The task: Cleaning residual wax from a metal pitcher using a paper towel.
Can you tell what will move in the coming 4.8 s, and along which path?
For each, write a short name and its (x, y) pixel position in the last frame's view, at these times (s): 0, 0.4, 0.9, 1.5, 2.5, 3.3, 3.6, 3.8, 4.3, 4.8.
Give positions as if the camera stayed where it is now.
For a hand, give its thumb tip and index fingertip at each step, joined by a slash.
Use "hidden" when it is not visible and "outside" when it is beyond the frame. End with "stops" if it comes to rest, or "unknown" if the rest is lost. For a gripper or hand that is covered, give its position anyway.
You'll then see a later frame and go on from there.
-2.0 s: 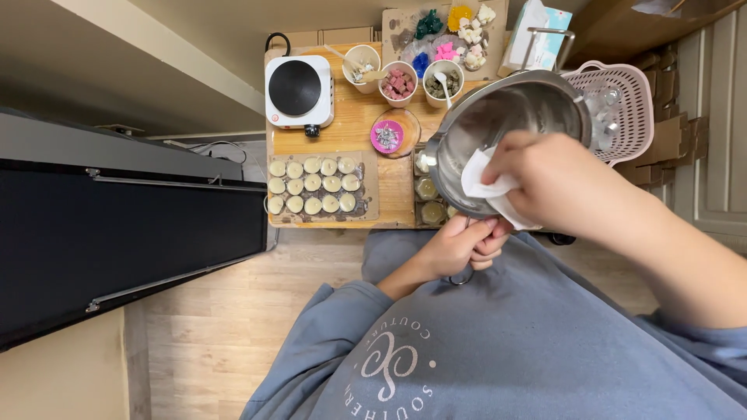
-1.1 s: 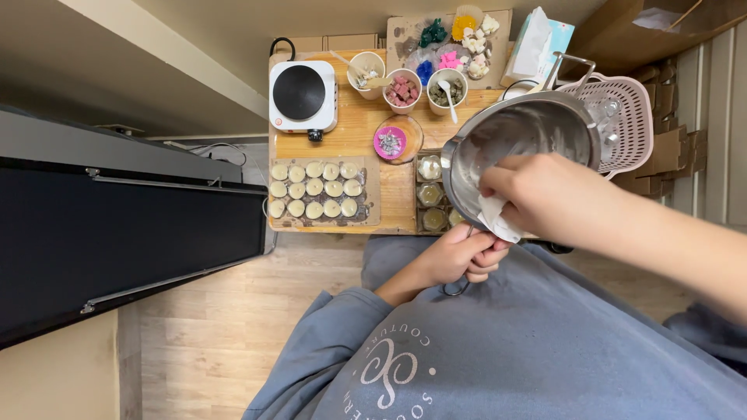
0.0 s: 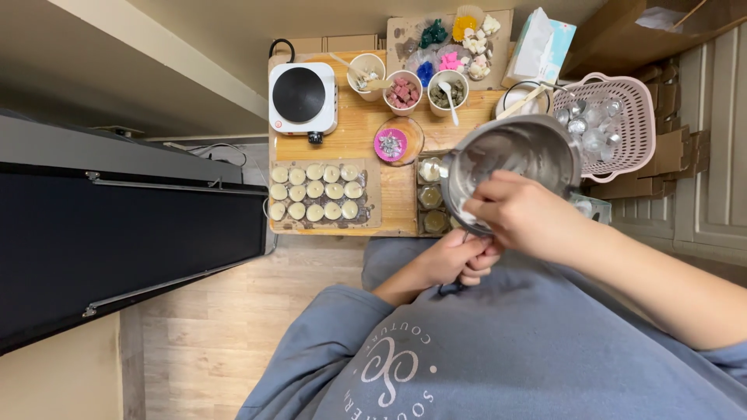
stainless steel pitcher: (514, 173) (521, 177) (512, 175) (524, 173) (505, 142) (526, 165) (530, 184) (529, 186) (534, 189) (527, 196)
white paper towel: (469, 213) (485, 224) (471, 215) (500, 163) (510, 206) (510, 173) (469, 194) (469, 209) (488, 211) (469, 209)
left hand: (490, 240)/(487, 255) (491, 245)/(485, 258) (495, 239)/(489, 256) (494, 239)/(496, 259) (475, 194)/(482, 232) (477, 216)/(490, 247) (482, 231)/(491, 261) (481, 230)/(486, 259) (482, 232)/(487, 262) (480, 240)/(479, 266)
right hand: (490, 231)/(466, 210) (513, 239)/(483, 221) (485, 218)/(468, 207) (508, 166)/(508, 156) (527, 236)/(504, 212) (518, 175)/(520, 159) (475, 192)/(473, 183) (474, 212)/(467, 199) (500, 218)/(495, 207) (478, 213)/(474, 203)

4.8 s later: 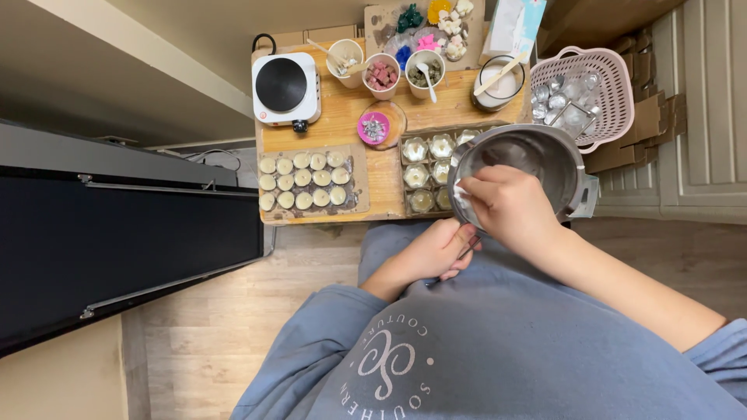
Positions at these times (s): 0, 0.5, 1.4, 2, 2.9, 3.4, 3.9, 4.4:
white paper towel: (460, 192) (490, 199) (463, 203) (460, 189) (454, 182) (454, 199) (460, 209) (467, 204)
right hand: (469, 196)/(464, 187) (498, 203)/(491, 187) (468, 209)/(464, 200) (471, 197)/(465, 191) (467, 195)/(461, 187) (471, 217)/(458, 206) (473, 225)/(468, 213) (480, 217)/(473, 207)

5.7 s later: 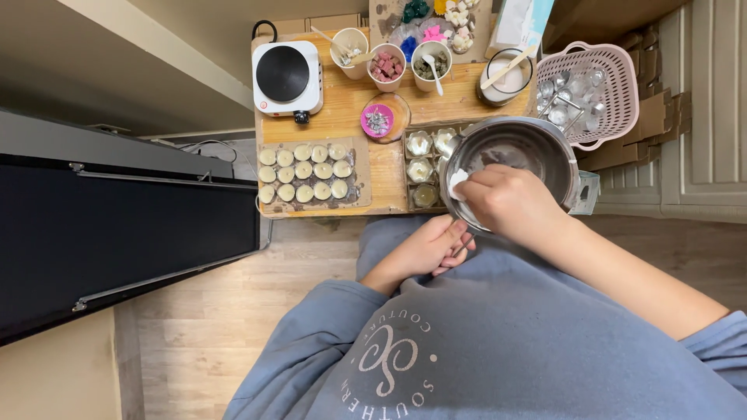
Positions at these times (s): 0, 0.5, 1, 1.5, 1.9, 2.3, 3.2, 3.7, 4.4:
stainless steel pitcher: (510, 174) (510, 174) (518, 182) (518, 180) (519, 181) (520, 184) (522, 184) (527, 188) (516, 184)
white paper towel: (458, 183) (459, 184) (467, 197) (473, 188) (467, 171) (465, 199) (470, 168) (477, 172) (532, 164)
left hand: (462, 218)/(467, 247) (463, 218)/(468, 246) (470, 224)/(473, 253) (470, 223)/(473, 250) (473, 227)/(473, 252) (473, 228)/(473, 254) (473, 230)/(469, 251) (476, 232)/(475, 253) (470, 226)/(464, 247)
right hand: (472, 201)/(464, 193) (475, 202)/(465, 192) (485, 213)/(472, 203) (488, 206)/(479, 196) (476, 188)/(469, 179) (481, 217)/(471, 206) (481, 181)/(475, 175) (484, 185)/(479, 179) (542, 165)/(547, 154)

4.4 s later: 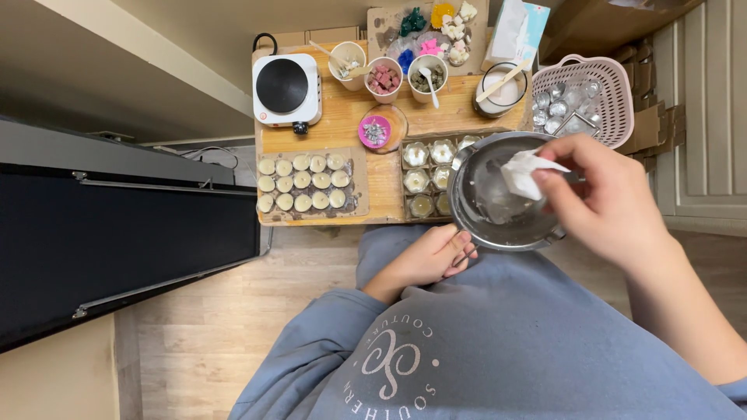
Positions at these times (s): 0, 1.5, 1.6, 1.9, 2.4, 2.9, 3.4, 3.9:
stainless steel pitcher: (514, 191) (523, 183) (522, 182) (520, 185) (516, 182) (518, 181) (516, 170) (528, 164)
white paper towel: (528, 173) (474, 192) (472, 191) (468, 204) (469, 198) (489, 161) (677, 139) (483, 184)
left hand: (468, 233)/(462, 253) (472, 229)/(469, 248) (473, 229)/(468, 249) (472, 231)/(471, 252) (480, 235)/(475, 255) (481, 234)/(476, 247) (470, 223)/(483, 208) (482, 221)/(482, 226)
right hand: (537, 174)/(542, 163) (473, 201)/(487, 183) (474, 200)/(486, 189) (478, 215)/(471, 204) (471, 201)/(465, 200) (503, 163)/(496, 167) (692, 151)/(710, 131) (497, 178)/(500, 165)

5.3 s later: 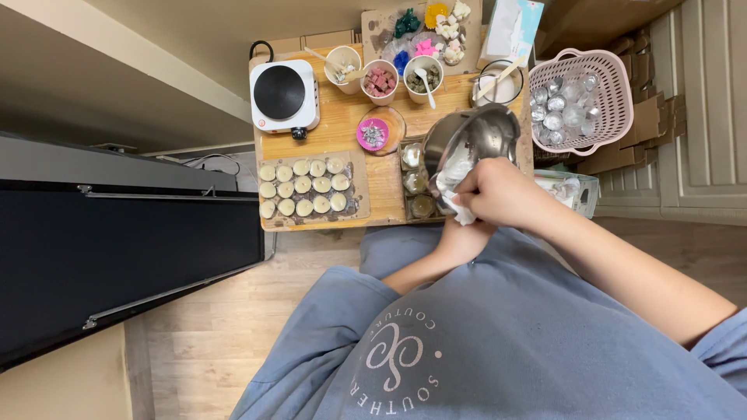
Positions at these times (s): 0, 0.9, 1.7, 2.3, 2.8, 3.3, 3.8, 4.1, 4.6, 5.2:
stainless steel pitcher: (470, 149) (460, 149) (464, 151) (475, 128) (519, 148) (530, 159) (509, 144) (504, 147) (500, 142) (475, 189)
white paper towel: (455, 187) (459, 193) (461, 157) (650, 117) (662, 113) (472, 141) (563, 131) (677, 73) (685, 69) (635, 90)
left hand: (495, 215)/(491, 203) (500, 209)/(497, 214) (500, 198)/(500, 213) (501, 193)/(476, 219) (491, 219)/(466, 251) (496, 225)/(501, 257) (492, 216)/(496, 241) (466, 236)/(464, 217) (406, 194)/(416, 162) (415, 133)/(375, 114)
right hand: (458, 202)/(456, 198) (457, 190)/(455, 195) (465, 153)/(461, 155) (667, 121)/(626, 122) (706, 113)/(694, 114) (517, 156)/(480, 138) (603, 141)/(573, 109) (705, 78)/(702, 65) (720, 76)/(702, 59) (656, 93)/(663, 65)

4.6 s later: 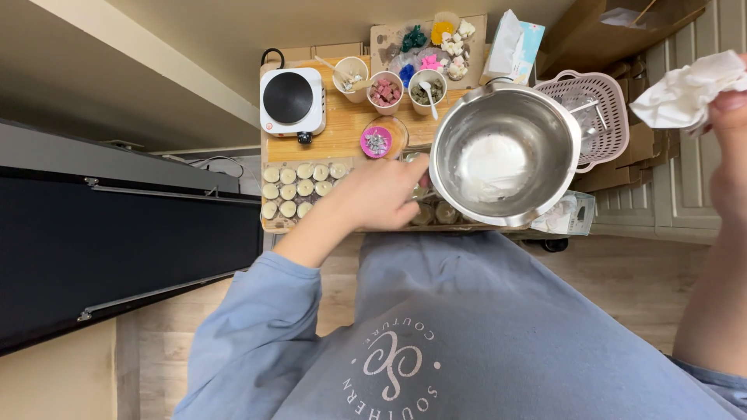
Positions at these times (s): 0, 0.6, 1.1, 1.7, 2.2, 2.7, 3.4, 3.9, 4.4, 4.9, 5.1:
stainless steel pitcher: (505, 154) (478, 199) (452, 224) (471, 213) (486, 226) (473, 217) (467, 236) stops
white paper towel: (689, 92) (639, 110) (539, 189) (506, 185) (501, 202) (514, 233) (530, 213) (557, 194) (504, 210) (490, 200) (510, 219)
left hand: (410, 201)/(421, 170) (423, 141)/(384, 121) (420, 165)/(405, 110) (464, 150)/(460, 76) (484, 171)/(478, 111) (474, 159)/(462, 98) (464, 173)/(477, 148) (497, 172)/(492, 163) (497, 165)/(492, 162) (488, 167)/(485, 160) (491, 166)/(487, 165)
right hand: (723, 101)/(706, 84) (660, 114)/(667, 87) (556, 179)/(548, 167) (531, 196)/(526, 180) (532, 219)/(509, 199) (531, 218)/(528, 218) (540, 192)/(527, 196) (571, 177)/(558, 181) (524, 223)/(505, 205) (518, 211)/(496, 192) (520, 223)/(516, 201)

